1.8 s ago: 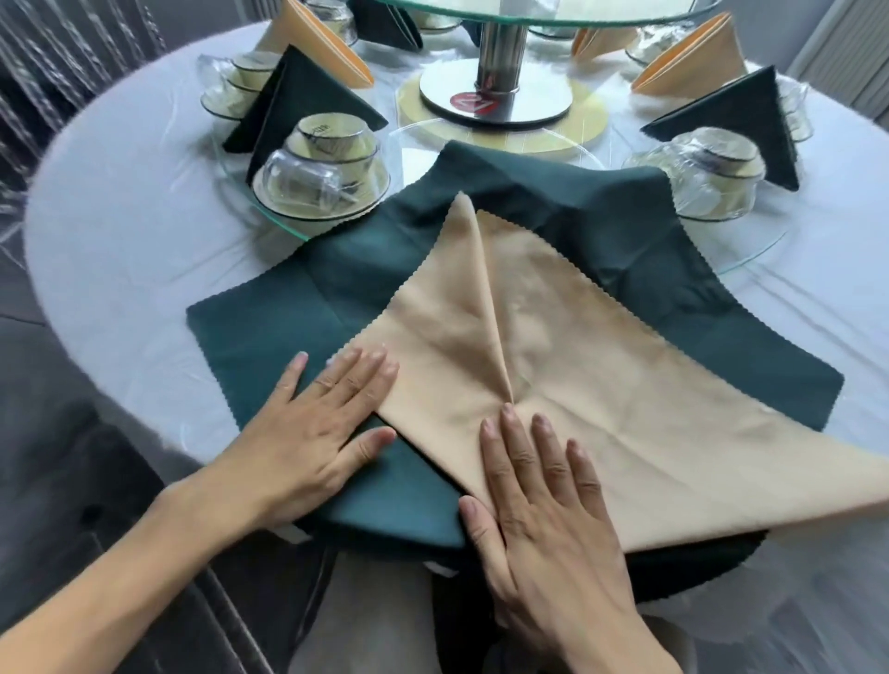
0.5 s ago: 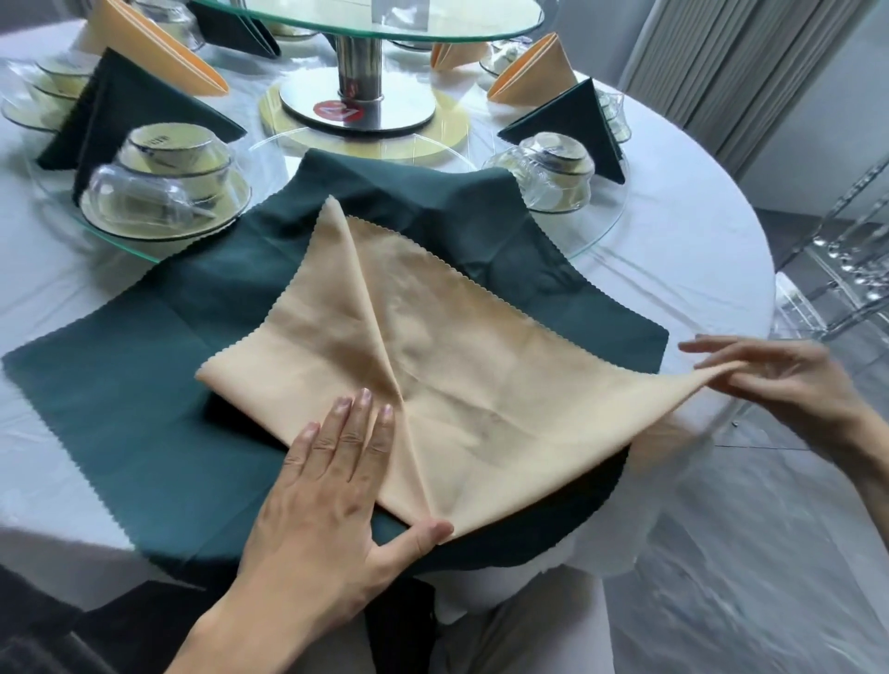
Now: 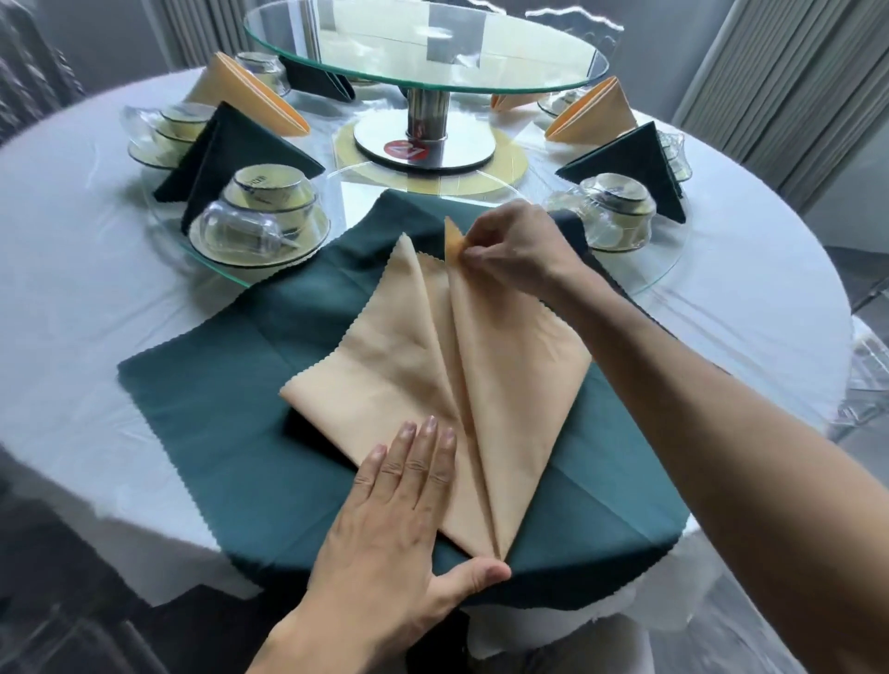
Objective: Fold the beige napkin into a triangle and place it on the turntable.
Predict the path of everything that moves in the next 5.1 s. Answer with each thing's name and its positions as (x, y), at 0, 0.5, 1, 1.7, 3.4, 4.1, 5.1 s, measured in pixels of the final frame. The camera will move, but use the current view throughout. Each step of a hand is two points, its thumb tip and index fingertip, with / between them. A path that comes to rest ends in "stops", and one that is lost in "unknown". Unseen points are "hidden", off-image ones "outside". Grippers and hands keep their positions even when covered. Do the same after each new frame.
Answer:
beige napkin: (444, 382) (435, 385) (437, 408) (436, 410) (505, 485) (481, 467) (489, 507)
left hand: (500, 556)/(442, 440) (469, 560)/(503, 511) (470, 595)/(463, 485) (424, 587)/(473, 504) (496, 327)/(517, 341) (423, 370)/(442, 360) (386, 455)/(393, 459)
right hand: (470, 252)/(463, 252) (466, 258)/(455, 264) (458, 279)/(452, 284) (477, 505)/(475, 446) (598, 390)/(579, 394) (554, 372)/(540, 372) (591, 516)/(569, 505)

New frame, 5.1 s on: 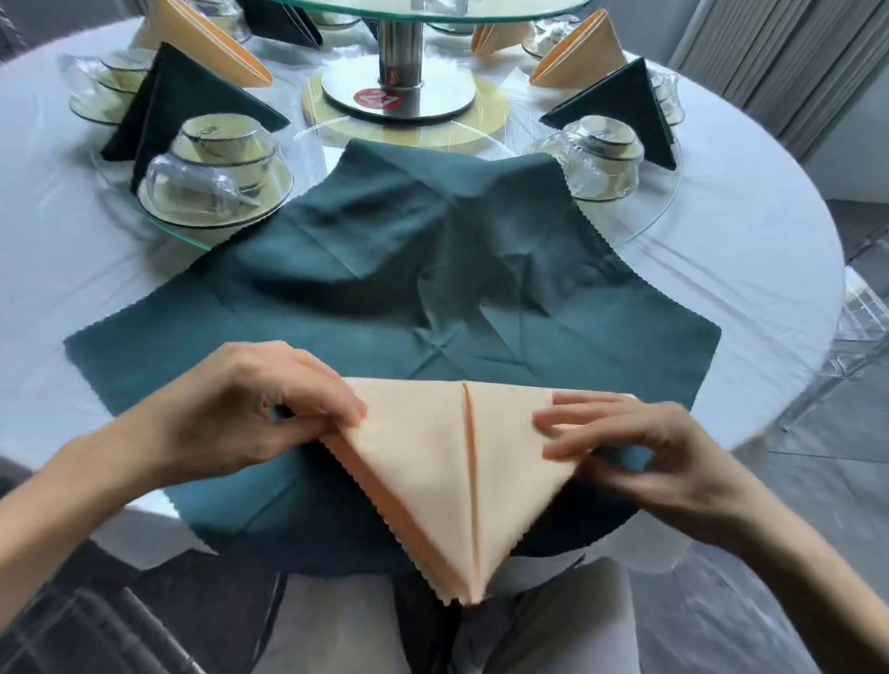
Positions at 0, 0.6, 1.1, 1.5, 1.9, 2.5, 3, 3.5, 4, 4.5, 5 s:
beige napkin: (461, 466) (472, 471) (467, 423) (466, 415) (463, 416) (461, 406) (462, 401) (461, 392) (454, 391) (466, 394) (464, 399)
left hand: (350, 417)/(360, 421) (443, 398)/(452, 383) (426, 339)/(414, 350) (415, 462)/(437, 423) (427, 458)/(436, 411) (443, 462)/(452, 409) (475, 484)/(461, 413) (473, 487)/(458, 413) (474, 484)/(461, 413) (449, 476)/(456, 381) (360, 362)/(359, 330)
right hand: (567, 472)/(545, 461) (481, 409)/(481, 389) (482, 346)/(487, 348) (549, 487)/(489, 432) (506, 509)/(472, 435) (481, 495)/(459, 438) (488, 383)/(479, 337) (434, 315)/(487, 349) (481, 402)/(473, 365) (451, 468)/(458, 415) (450, 468)/(459, 429)

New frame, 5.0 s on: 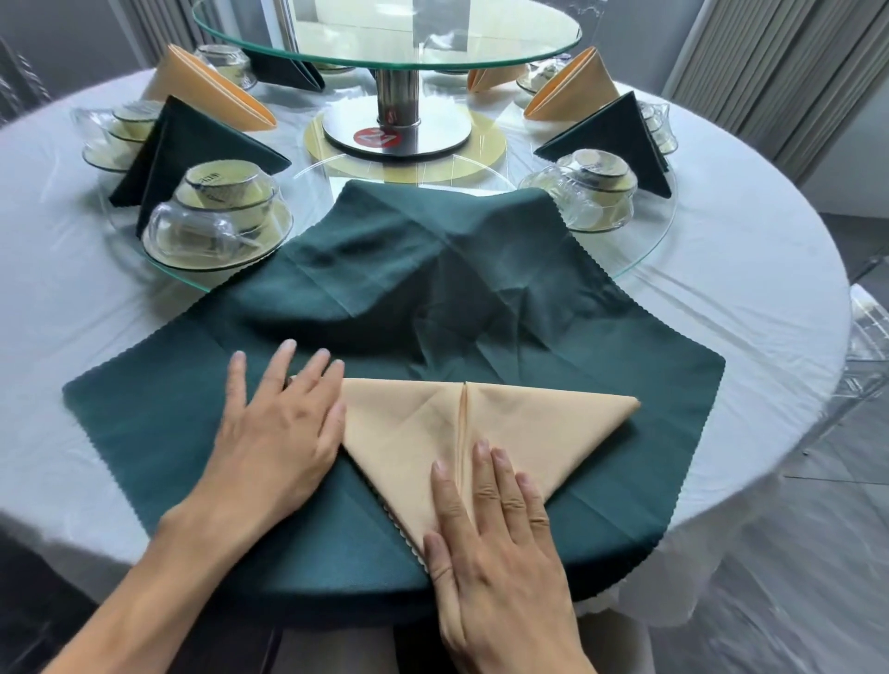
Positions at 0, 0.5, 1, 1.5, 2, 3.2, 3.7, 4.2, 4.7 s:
beige napkin: (461, 438) (468, 444) (464, 438) (473, 474) (495, 447) (497, 449) (552, 443) (530, 427) (485, 461)
left hand: (355, 402)/(355, 367) (428, 402)/(485, 395) (441, 397)/(492, 393) (457, 439)/(506, 365) (429, 492)/(426, 456) (440, 437)/(435, 383) (510, 495)/(507, 475) (462, 452)/(453, 330) (456, 469)/(475, 404)
right hand: (446, 514)/(457, 469) (444, 519)/(454, 467) (429, 540)/(469, 438) (514, 469)/(496, 449) (577, 497)/(567, 434) (611, 451)/(612, 386) (495, 500)/(520, 490) (606, 425)/(573, 411) (489, 447)/(487, 401)

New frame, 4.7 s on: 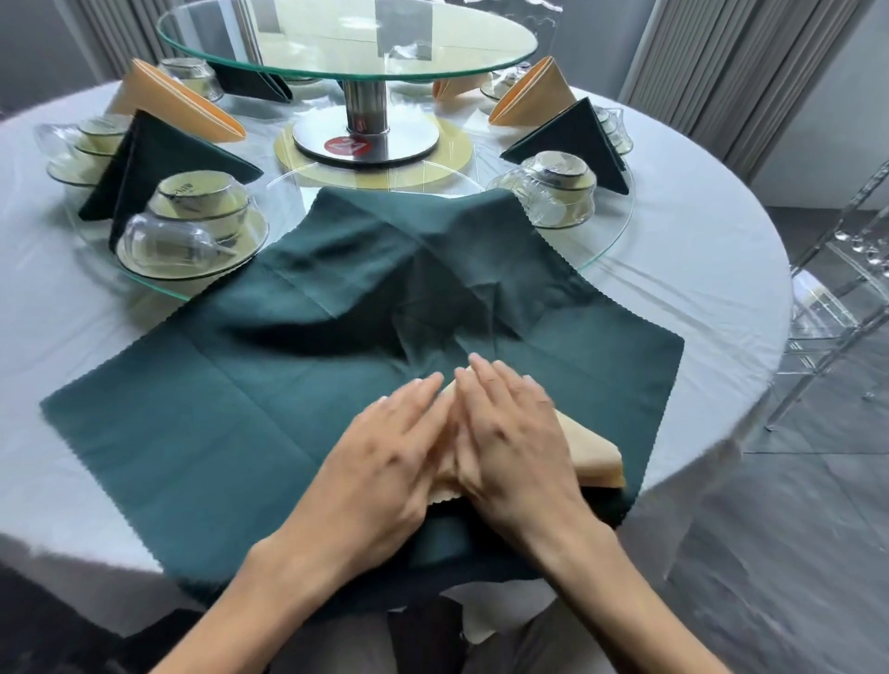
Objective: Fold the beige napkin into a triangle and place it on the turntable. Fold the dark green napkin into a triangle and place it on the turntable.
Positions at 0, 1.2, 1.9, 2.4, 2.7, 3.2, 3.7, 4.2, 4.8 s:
beige napkin: (465, 445) (500, 300) (535, 184) (247, 177) (232, 215) (254, 208) (266, 212) (120, 158) (120, 158)
dark green napkin: (389, 361) (389, 402) (410, 462) (377, 464) stops
left hand: (439, 452)/(453, 392) (379, 299)/(378, 233) (399, 447)/(402, 404) (339, 326)/(323, 265) (321, 301)/(321, 286) (283, 299)/(274, 293) (251, 299)/(246, 270) (352, 321)/(359, 304) (347, 327)/(346, 301)
right hand: (468, 432)/(465, 391) (530, 344)/(540, 360) (564, 228)/(570, 257) (323, 244)/(334, 253) (316, 271)/(338, 285) (328, 287)/(346, 295) (379, 277)/(401, 300) (508, 295)/(536, 268) (446, 328)/(454, 320)

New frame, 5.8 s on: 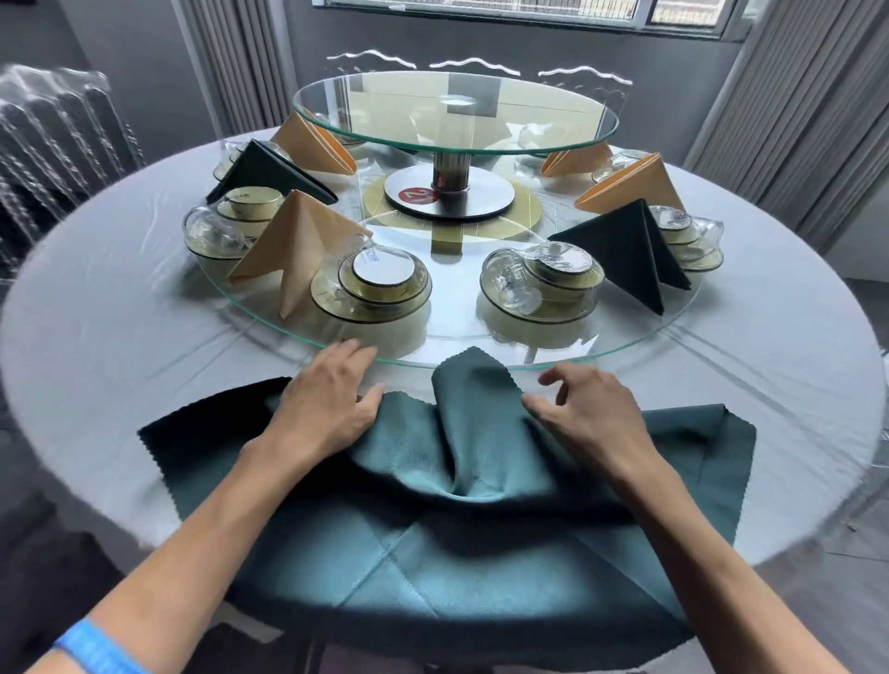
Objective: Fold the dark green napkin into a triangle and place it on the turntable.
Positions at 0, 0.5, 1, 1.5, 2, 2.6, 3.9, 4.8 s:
dark green napkin: (451, 507) (456, 507) (453, 435) (483, 403) (492, 416) (464, 421) (476, 421) (471, 417)
left hand: (382, 379)/(375, 348) (413, 430)/(405, 407) (355, 308)/(365, 303) (420, 325)/(427, 294) (319, 344)/(299, 326) (278, 400)/(252, 339) (386, 554)/(413, 508) (439, 511)/(420, 423)
right hand: (527, 397)/(538, 382) (513, 427)/(518, 421) (585, 276)/(582, 280) (521, 277)/(532, 222) (537, 475)/(528, 451) (508, 611)/(457, 554) (568, 583)/(550, 521) (572, 486)/(568, 419)

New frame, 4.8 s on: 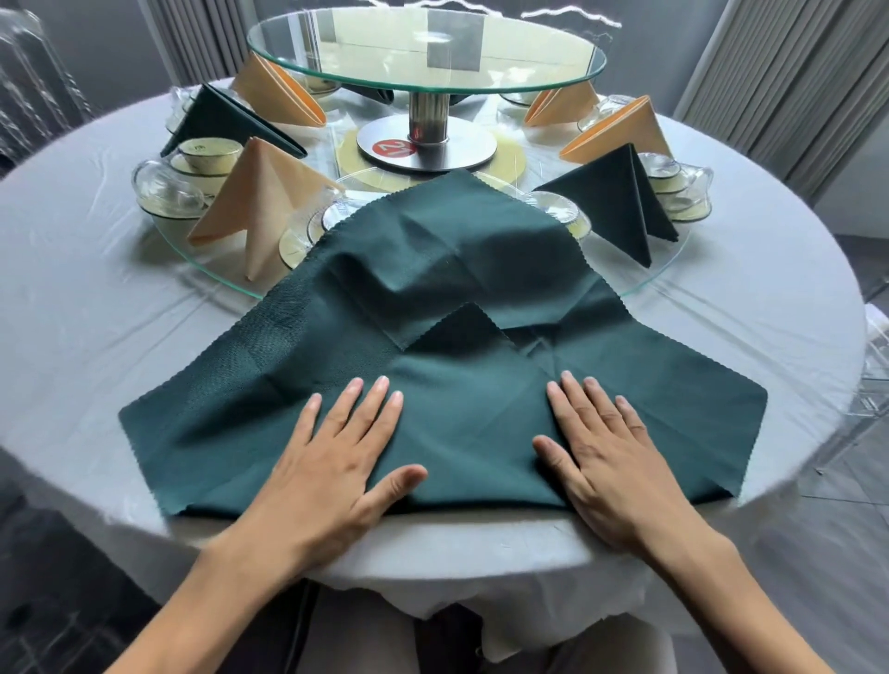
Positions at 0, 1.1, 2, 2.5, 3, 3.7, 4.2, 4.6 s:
dark green napkin: (451, 375) (449, 360) (458, 383) (447, 377) (426, 347) (427, 383) (424, 377) (440, 371)
left hand: (417, 470)/(398, 384) (384, 460)/(385, 447) (403, 476)/(394, 417) (409, 458)/(397, 406) (419, 461)/(425, 404) (432, 474)/(419, 428) (434, 475)/(425, 417) (427, 474)/(428, 418)
right hand: (554, 440)/(551, 375) (583, 462)/(565, 445) (552, 404)/(544, 398) (507, 317)/(494, 284) (480, 244)/(476, 223) (484, 265)/(479, 249) (486, 270)/(476, 239) (426, 437)/(431, 395)

